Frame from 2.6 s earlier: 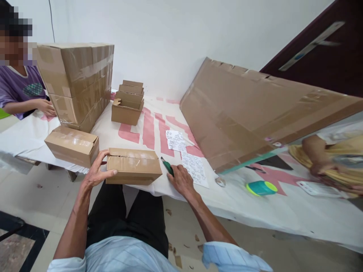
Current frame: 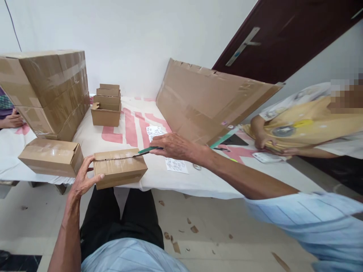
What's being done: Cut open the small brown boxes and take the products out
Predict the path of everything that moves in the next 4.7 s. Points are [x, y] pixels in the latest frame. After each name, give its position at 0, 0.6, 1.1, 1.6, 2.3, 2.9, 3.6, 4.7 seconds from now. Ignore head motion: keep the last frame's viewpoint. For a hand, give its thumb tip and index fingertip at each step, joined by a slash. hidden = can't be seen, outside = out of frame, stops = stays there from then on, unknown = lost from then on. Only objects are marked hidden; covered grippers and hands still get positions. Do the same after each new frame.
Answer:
green utility knife: [147, 150] [150, 151] [143, 150] [127, 151] [159, 153] hidden hidden hidden
left hand: [103, 173]/[98, 158] [103, 173]/[99, 158] [103, 174]/[99, 158] [104, 175]/[95, 150] [102, 170]/[95, 148] [101, 169]/[95, 149] [104, 173]/[98, 153] [106, 179]/[96, 152]
right hand: [150, 149]/[152, 151] [154, 149]/[156, 151] [146, 149]/[145, 150] [131, 151]/[131, 152] [162, 156]/[159, 153] [131, 155]/[126, 155] [123, 161]/[119, 162] [132, 163]/[135, 164]

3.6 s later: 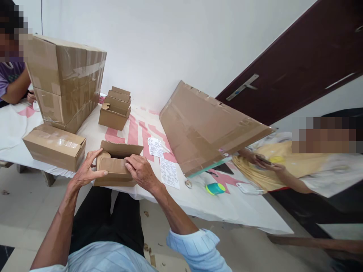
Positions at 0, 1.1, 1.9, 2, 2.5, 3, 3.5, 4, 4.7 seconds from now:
small brown cardboard box: [118, 166] [125, 169] [126, 168] [124, 169] [124, 169] [125, 163] [131, 164] [129, 164] [126, 163]
green lidded canister: hidden [122, 167] [120, 168] [120, 168] [119, 168] [120, 163] [128, 161] [123, 161] [133, 150]
left hand: [107, 171]/[103, 150] [108, 176]/[102, 148] [109, 181]/[102, 148] [110, 183]/[103, 148] [110, 186]/[102, 148] [109, 179]/[102, 144] [114, 175]/[112, 141] [115, 176]/[108, 143] [114, 169]/[106, 137]
right hand: [128, 163]/[123, 163] [135, 167]/[137, 169] unknown

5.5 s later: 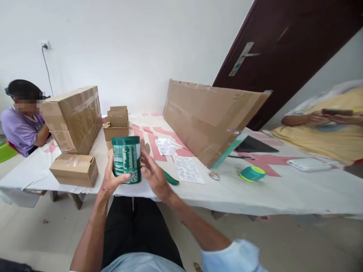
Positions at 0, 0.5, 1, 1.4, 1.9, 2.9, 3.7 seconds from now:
small brown cardboard box: [110, 148] [110, 148] [110, 148] [110, 148] [110, 148] [126, 150] [140, 173]
green lidded canister: [126, 160] [134, 169] [132, 166] [129, 150] [129, 144] [92, 124] [118, 135]
left hand: [130, 175]/[121, 150] [131, 172]/[125, 158] [122, 164]/[125, 154] [118, 149]/[125, 140] [119, 143]/[127, 138] [104, 133]/[90, 127] [123, 142]/[113, 133]
right hand: [141, 165]/[142, 145] [143, 171]/[141, 162] [143, 168]/[140, 158] [144, 154]/[140, 141] [143, 149]/[139, 137] [137, 155]/[135, 144] [157, 162]/[161, 166]

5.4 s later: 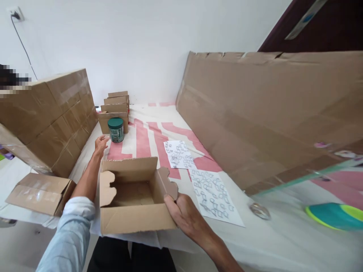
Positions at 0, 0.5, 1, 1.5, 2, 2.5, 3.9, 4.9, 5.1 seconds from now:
small brown cardboard box: [137, 196] [138, 195] [143, 197] [147, 200] [130, 161] [109, 136] stops
small brown cardboard box: [41, 194] [41, 194] [41, 194] [41, 194] [41, 194] [41, 194] [41, 194] [50, 195] [61, 196]
green lidded canister: [116, 130] [116, 130] [120, 127] [117, 127] [108, 124] [108, 124] hidden hidden hidden
left hand: [110, 136]/[105, 136] [118, 146]/[109, 141] [124, 138]/[115, 130] [122, 137]/[114, 131] [99, 181]/[98, 178] [116, 154]/[114, 150] [137, 195]/[137, 184] [12, 199]/[4, 195] [34, 198]/[35, 195]

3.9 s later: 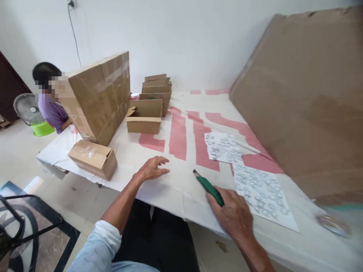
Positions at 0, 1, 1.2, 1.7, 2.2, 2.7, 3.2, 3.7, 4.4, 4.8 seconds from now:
small brown cardboard box: [93, 159] [93, 156] [101, 158] [155, 176] [164, 178] [159, 176] [149, 171] [146, 175] [148, 177] [147, 179]
green utility knife: [210, 189] [207, 184] [208, 184] [209, 185] [218, 194] [215, 193] [189, 204] hidden hidden hidden
left hand: [168, 171]/[169, 163] [71, 152]/[65, 149] [85, 154]/[84, 154] [128, 190]/[128, 160] [135, 197]/[130, 161] [138, 197]/[129, 163] [136, 196]/[124, 162] [147, 197]/[130, 163] [147, 203]/[134, 176] [145, 205]/[134, 179]
right hand: [209, 194]/[209, 188] [208, 190]/[208, 185] [208, 191]/[209, 185] [209, 192]/[210, 186] [210, 194]/[211, 187] [205, 191]/[206, 186] [180, 169]/[175, 163] [133, 172]/[133, 175] [142, 177]/[132, 171] [141, 180]/[131, 174]

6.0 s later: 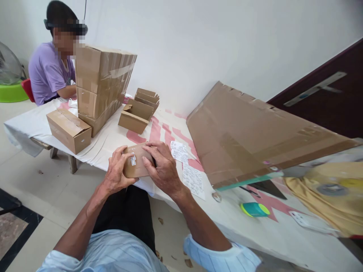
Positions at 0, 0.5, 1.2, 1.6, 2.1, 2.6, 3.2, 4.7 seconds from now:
small brown cardboard box: [138, 161] [132, 156] [130, 158] [130, 158] [131, 160] [131, 162] [132, 160] [135, 151]
green utility knife: hidden hidden [163, 172] [163, 170] [145, 148] [135, 145] [130, 140] [171, 162]
left hand: [134, 179]/[133, 156] [123, 172]/[115, 147] [114, 165]/[107, 146] [113, 165]/[109, 148] [114, 167]/[114, 147] [115, 169]/[114, 149] [115, 165]/[114, 145] [117, 158]/[116, 131]
right hand: [146, 157]/[139, 148] [148, 159]/[145, 155] [164, 177]/[166, 174] [167, 177]/[165, 175] [149, 149]/[149, 153] [138, 146]/[141, 150] [132, 140]/[137, 142] [156, 159]/[153, 155]

